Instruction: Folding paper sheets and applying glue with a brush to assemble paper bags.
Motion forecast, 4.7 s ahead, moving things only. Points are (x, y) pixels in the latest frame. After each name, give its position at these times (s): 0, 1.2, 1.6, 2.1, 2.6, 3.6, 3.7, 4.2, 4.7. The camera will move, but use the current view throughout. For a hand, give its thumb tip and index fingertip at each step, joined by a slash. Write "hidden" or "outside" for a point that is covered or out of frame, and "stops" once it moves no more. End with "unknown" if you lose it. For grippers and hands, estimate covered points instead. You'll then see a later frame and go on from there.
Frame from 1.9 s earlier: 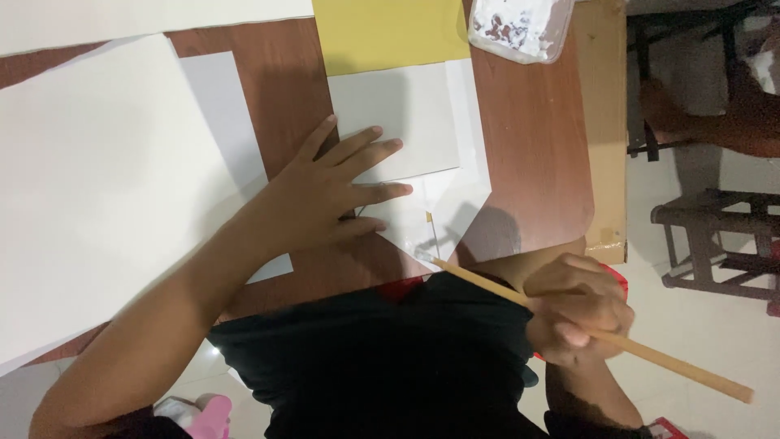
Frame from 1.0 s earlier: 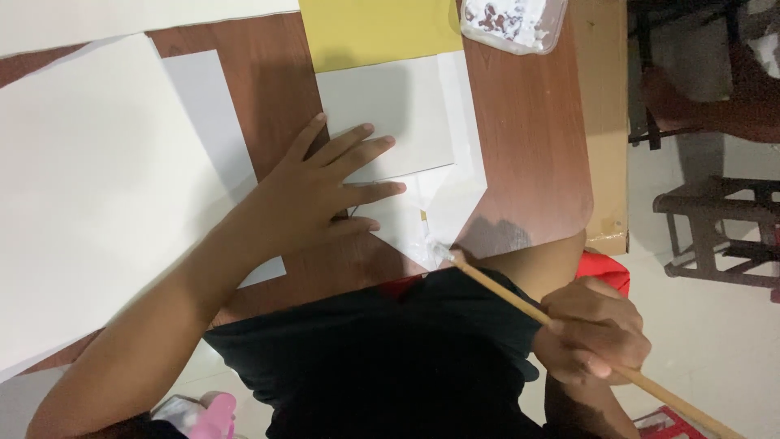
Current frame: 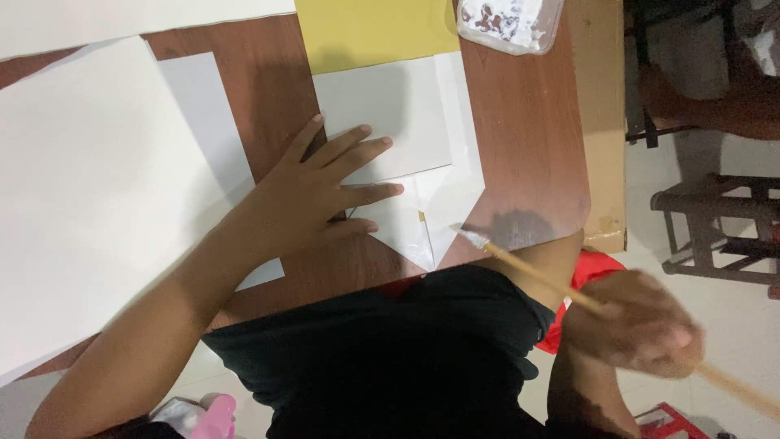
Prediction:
wooden glue brush: (615, 317) (619, 328) (662, 243) outside (622, 94) (511, 48) stops
white paper bag: (400, 149) (401, 149) (404, 144) (400, 139) (403, 160) (388, 153) stops
left hand: (374, 230)/(394, 192) (368, 223)/(391, 186) (355, 218)/(380, 177) (388, 185)/(371, 172) (398, 212)/(374, 187) (404, 215)/(371, 189) (405, 215)/(373, 189) (404, 213)/(380, 192) (407, 206)/(375, 190)
right hand: (680, 326)/(638, 319) (639, 325)/(594, 314) (658, 225)/(625, 227) outside/(767, 128) (611, 103)/(626, 88) (431, 280)/(438, 270) (421, 280)/(425, 276) (423, 279)/(425, 281) (422, 269)/(430, 266)

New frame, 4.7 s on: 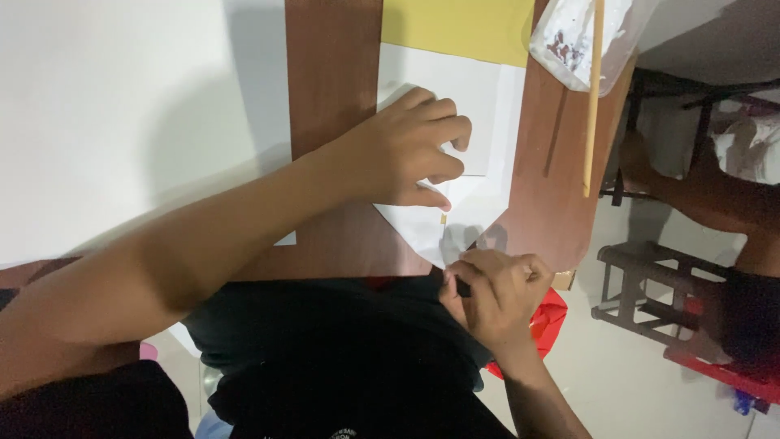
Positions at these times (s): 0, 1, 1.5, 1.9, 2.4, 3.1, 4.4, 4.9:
left hand: (454, 203)/(431, 179) (416, 225)/(424, 183) (413, 228)/(431, 183) (412, 229)/(436, 184) (441, 235)/(432, 186) (437, 229)/(432, 188) (443, 196)/(440, 179) (449, 207)/(443, 180)
right hand: (448, 267)/(455, 266) (450, 259)/(447, 254) (446, 259)/(447, 249) (450, 248)/(445, 243) (448, 226)/(448, 214) (444, 215)/(449, 208) (471, 213)/(483, 182) (467, 230)/(485, 204)

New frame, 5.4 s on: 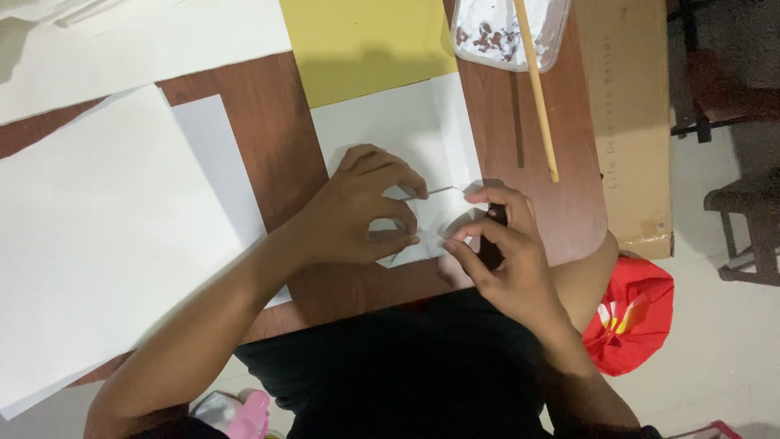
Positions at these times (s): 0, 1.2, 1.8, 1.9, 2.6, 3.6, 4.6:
white paper bag: (400, 168) (400, 168) (400, 167) (399, 167) (399, 172) (416, 174) (407, 162)
left hand: (418, 237)/(406, 234) (415, 226)/(406, 226) (413, 227)/(410, 225) (414, 233)/(408, 231) (376, 308)/(365, 272) (401, 278)/(395, 258) (413, 264)/(401, 253)
right hand: (443, 240)/(453, 241) (456, 240)/(464, 221) (458, 238)/(461, 229) (455, 246)/(458, 237) (446, 264)/(456, 263) (444, 261)/(450, 272) (439, 229)/(440, 215)

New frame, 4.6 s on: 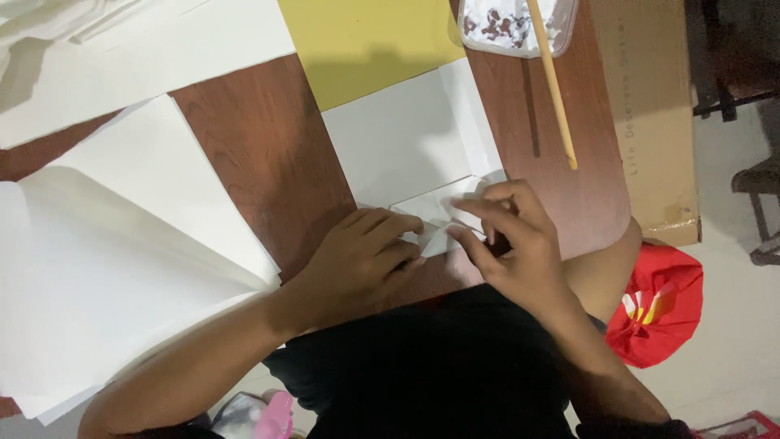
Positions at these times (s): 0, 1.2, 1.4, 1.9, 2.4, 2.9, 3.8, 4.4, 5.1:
white paper bag: (416, 160) (421, 158) (418, 158) (421, 158) (419, 160) (414, 163) (416, 160) (420, 163) (447, 229)
yellow cardboard template: (372, 40) (372, 40) (372, 40) (372, 40) (372, 40) (372, 40) (372, 40) (372, 40) (400, 89)
left hand: (429, 265)/(416, 254) (427, 247)/(427, 238) (430, 247)/(434, 231) (425, 251)/(438, 214) (431, 250)/(437, 211) (427, 247)/(431, 219) (432, 247)/(437, 208) (439, 289)/(439, 242) (425, 288)/(444, 246)
right hand: (453, 226)/(453, 212) (466, 222)/(480, 227) (464, 219)/(492, 207) (484, 232)/(503, 198) (457, 224)/(509, 176) (443, 225)/(487, 175) (448, 217)/(478, 194) (465, 250)/(478, 240) (479, 305)/(466, 330)

